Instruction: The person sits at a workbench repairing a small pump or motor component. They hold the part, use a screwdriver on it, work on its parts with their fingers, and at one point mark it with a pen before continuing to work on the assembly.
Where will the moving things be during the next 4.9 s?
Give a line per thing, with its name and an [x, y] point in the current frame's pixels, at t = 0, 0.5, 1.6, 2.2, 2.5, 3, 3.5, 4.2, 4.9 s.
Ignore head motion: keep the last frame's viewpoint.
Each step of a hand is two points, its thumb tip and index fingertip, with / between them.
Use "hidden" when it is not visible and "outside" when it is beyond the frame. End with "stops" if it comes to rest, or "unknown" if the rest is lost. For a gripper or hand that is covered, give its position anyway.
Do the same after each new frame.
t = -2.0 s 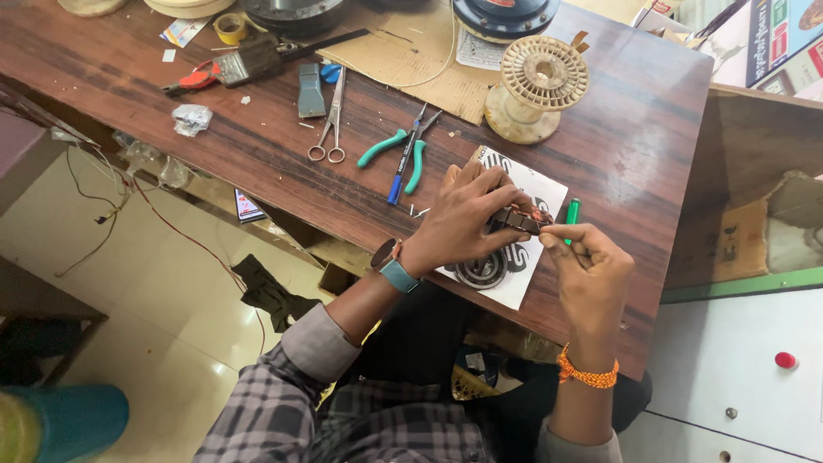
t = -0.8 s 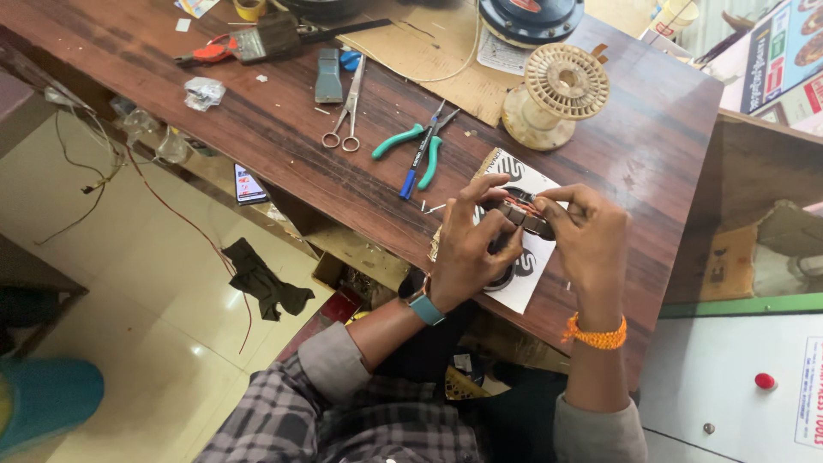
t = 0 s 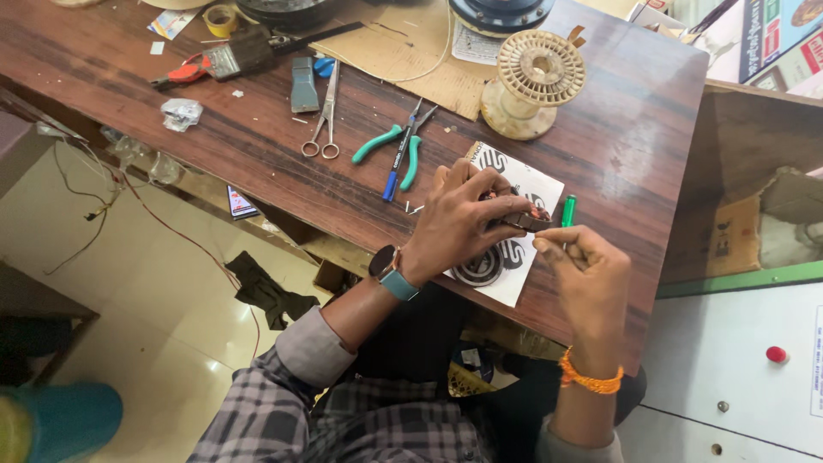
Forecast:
round motor stator with copper windings: [517, 215] [514, 210] [523, 207] [535, 213] [536, 216] [537, 215] [540, 212] [534, 203] [546, 208]
left hand: [519, 238]/[529, 207] [499, 250]/[508, 241] [517, 224]/[504, 221] [539, 239]/[548, 202] [540, 241]/[543, 204] [543, 236]/[543, 204] [521, 244]/[552, 244] [535, 223]/[524, 222] [551, 232]/[563, 197]
right hand: [540, 242]/[543, 235] [510, 268]/[514, 259] [530, 188]/[534, 186] [570, 199]/[574, 195] [561, 238]/[564, 233] [566, 231]/[572, 229] [521, 262]/[526, 260] [555, 192]/[562, 187] [582, 212]/[584, 205]

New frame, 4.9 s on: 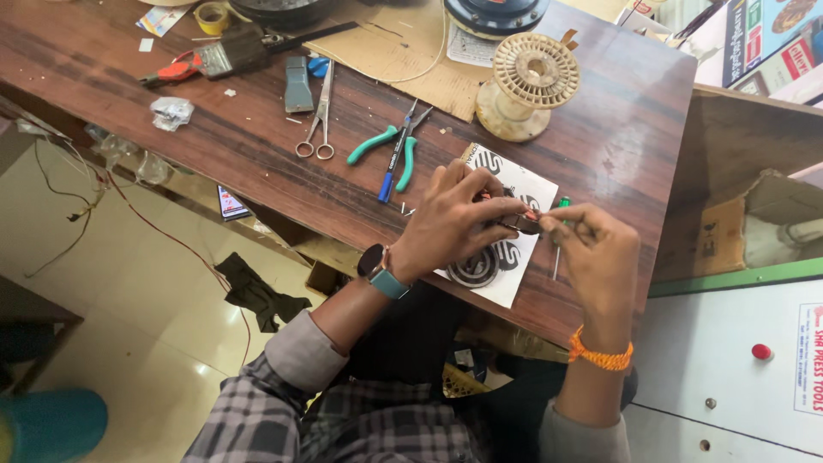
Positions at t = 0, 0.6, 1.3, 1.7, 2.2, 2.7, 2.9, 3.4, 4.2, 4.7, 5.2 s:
round motor stator with copper windings: [508, 215] [507, 210] [506, 210] [519, 217] [514, 214] [510, 207] [507, 203] [525, 210] [514, 206] stops
left hand: [514, 240]/[525, 205] [490, 249]/[503, 243] [503, 227]/[489, 226] [518, 237]/[532, 198] [515, 237]/[525, 207] [504, 231]/[488, 227] [503, 226]/[490, 223] [523, 237]/[533, 193] [507, 227]/[534, 218] [495, 228]/[483, 224] [504, 218]/[494, 211]
right hand: [545, 220]/[549, 213] [487, 273]/[493, 267] [516, 188]/[518, 183] [549, 201]/[555, 192] [521, 245]/[523, 241] [532, 239]/[540, 234] [535, 198]/[542, 191] [547, 190]/[553, 187] [512, 247]/[512, 245] [526, 228]/[533, 226] [519, 184]/[527, 180]

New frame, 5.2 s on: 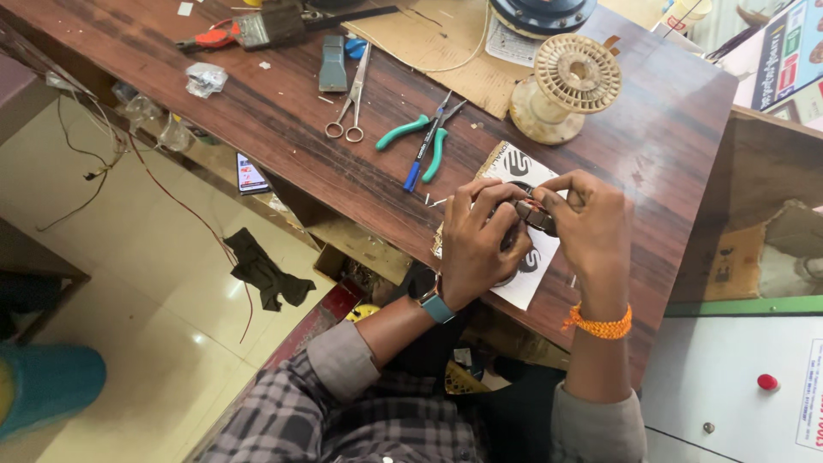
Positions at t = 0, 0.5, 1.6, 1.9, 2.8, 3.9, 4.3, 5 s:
left hand: [522, 227]/[514, 219] [536, 242]/[551, 209] [511, 254]/[524, 246] [524, 230]/[512, 224] [541, 236]/[540, 207] [522, 241]/[552, 242] [514, 228]/[505, 223] [544, 247]/[548, 199]
right hand: [541, 193]/[550, 190] [571, 235]/[576, 229] [503, 269]/[508, 266] [547, 253]/[555, 252] [567, 192]/[572, 189] [524, 259]/[526, 255] [544, 242]/[550, 237] [563, 197]/[569, 192]

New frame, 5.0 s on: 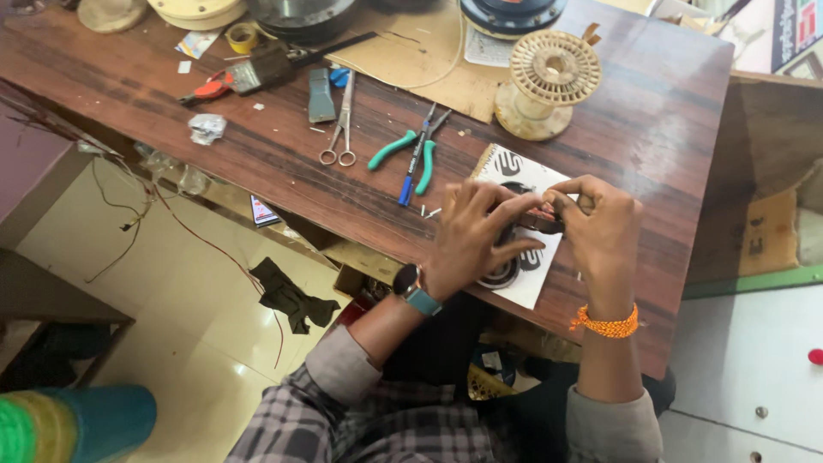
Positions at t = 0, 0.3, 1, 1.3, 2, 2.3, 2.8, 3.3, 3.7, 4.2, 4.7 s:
round motor stator with copper windings: [531, 215] [531, 218] [522, 212] [513, 210] [537, 219] [536, 217] [530, 213] [525, 207] [544, 217] [540, 214] [531, 209]
left hand: [538, 248]/[533, 199] [540, 242]/[541, 208] [514, 249]/[519, 237] [511, 228]/[495, 227] [543, 241]/[547, 204] [539, 239]/[541, 205] [525, 248]/[521, 235] [524, 233]/[507, 227] [549, 256]/[543, 203] [541, 237]/[550, 219] [529, 228]/[514, 225]
right hand: [554, 193]/[559, 187] [568, 229]/[574, 223] [519, 268]/[523, 264] [540, 219]/[550, 214] [575, 210]/[581, 203] [547, 245]/[555, 238] [517, 272]/[522, 267] [543, 192]/[551, 186] [571, 199]/[578, 192] [544, 240]/[554, 235] [552, 249]/[560, 246]

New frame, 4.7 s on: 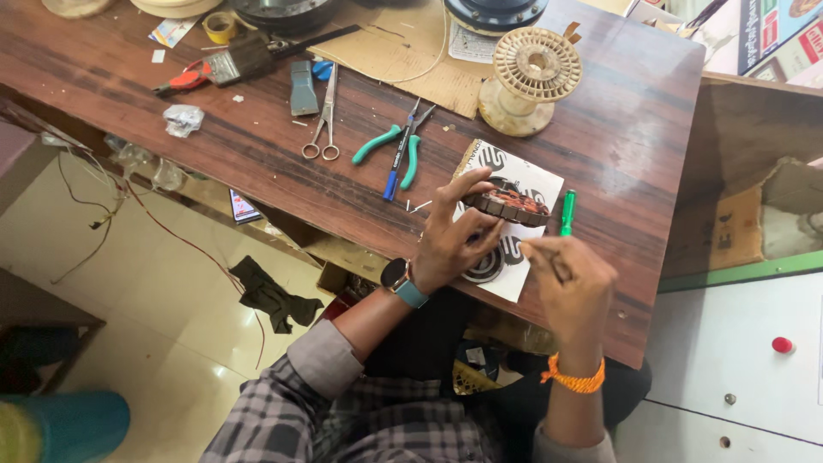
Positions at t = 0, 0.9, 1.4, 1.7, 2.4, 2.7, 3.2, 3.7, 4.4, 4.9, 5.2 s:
round motor stator with copper windings: [507, 205] [520, 210] [519, 207] [516, 206] [503, 198] [519, 205] [522, 205] [516, 201] [508, 196] [522, 202] [525, 205]
left hand: [505, 224]/[490, 221] [527, 233]/[533, 197] [520, 230]/[533, 198] [509, 235]/[535, 212] [504, 219]/[488, 216] [516, 219]/[504, 211] [529, 227]/[534, 193] [498, 238]/[519, 228] [506, 223]/[487, 220] [524, 222]/[517, 202] [527, 222]/[540, 193]
right hand: [527, 244]/[535, 241] [558, 228]/[563, 216] [544, 228]/[549, 227] [514, 242]/[519, 242] [525, 193]/[532, 184] [534, 180]/[538, 176] [555, 226]/[557, 215] [502, 249]/[506, 247] [531, 207]/[539, 197] [537, 177]/[541, 172] [565, 208]/[569, 201]

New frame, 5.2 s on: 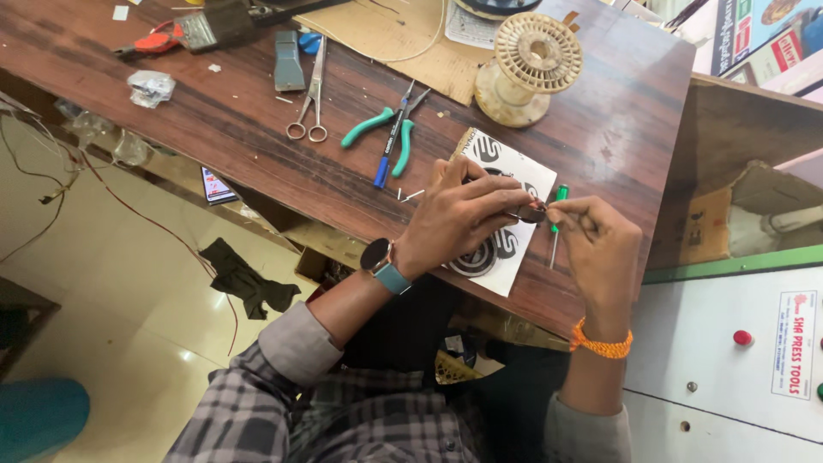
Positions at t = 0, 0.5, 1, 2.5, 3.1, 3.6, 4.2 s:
round motor stator with copper windings: [513, 206] [510, 203] [505, 196] [509, 201] [498, 194] [518, 202] [511, 202]
left hand: [514, 223]/[529, 194] [500, 229]/[525, 221] [497, 224]/[483, 216] [496, 236]/[523, 229] [494, 213]/[481, 209] [520, 235]/[529, 182] [510, 228]/[533, 214]
right hand: [552, 210]/[557, 203] [510, 241]/[512, 239] [521, 238]/[528, 232] [495, 249]/[499, 243] [515, 189]/[525, 184] [543, 186]/[552, 183] [515, 232]/[522, 231]

